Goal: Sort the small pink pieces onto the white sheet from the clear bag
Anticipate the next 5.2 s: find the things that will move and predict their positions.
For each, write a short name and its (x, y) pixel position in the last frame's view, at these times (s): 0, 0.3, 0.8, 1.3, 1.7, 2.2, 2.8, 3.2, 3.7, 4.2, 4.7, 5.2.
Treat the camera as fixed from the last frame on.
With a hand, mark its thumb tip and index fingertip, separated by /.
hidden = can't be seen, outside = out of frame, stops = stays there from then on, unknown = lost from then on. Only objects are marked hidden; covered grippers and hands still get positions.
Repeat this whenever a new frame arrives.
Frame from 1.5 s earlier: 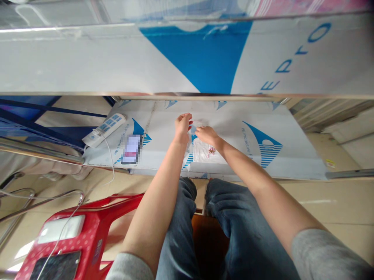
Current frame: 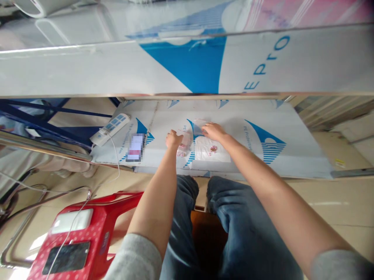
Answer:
small clear plastic bag: (200, 127) (202, 128) (205, 127) (211, 131) (216, 131) (215, 131) (213, 134) (213, 132) (215, 131) (213, 126) (213, 124) (220, 118)
left hand: (183, 136)/(179, 133) (182, 142)/(178, 138) (191, 128)/(193, 125) (206, 122)/(203, 125) (212, 126)/(208, 131) (210, 127)/(210, 130) (209, 130)/(208, 134) (207, 128)/(208, 131) (209, 126)/(206, 130) (203, 121)/(205, 128) (203, 120)/(203, 120) (212, 103)/(213, 109)
right hand: (203, 132)/(203, 133) (208, 136)/(206, 136) (212, 125)/(210, 124) (213, 127)/(211, 129) (213, 132)/(207, 129) (214, 131)/(210, 127) (211, 133)/(211, 134) (213, 129)/(213, 130) (219, 127)/(216, 123) (216, 123)/(213, 118) (222, 115)/(216, 118) (233, 105)/(220, 108)

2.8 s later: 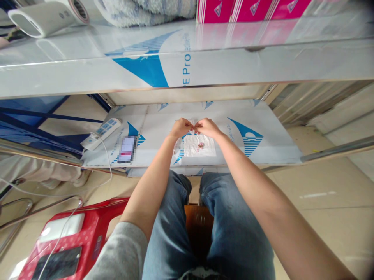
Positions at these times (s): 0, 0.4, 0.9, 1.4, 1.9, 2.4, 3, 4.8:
small clear plastic bag: (194, 129) (194, 127) (195, 126) (193, 122) (193, 121) (197, 114) (198, 115) (195, 125)
left hand: (192, 127)/(192, 131) (191, 125)/(192, 128) (192, 123)/(190, 127) (187, 119)/(189, 125) (187, 118)/(186, 119) (190, 102)/(193, 108) (193, 104)/(193, 106) (192, 124)/(190, 120)
right hand: (195, 130)/(194, 131) (197, 126)/(197, 127) (201, 123)/(199, 120) (197, 120)/(195, 116) (201, 113)/(197, 116) (209, 103)/(200, 107) (207, 105)/(201, 110) unknown

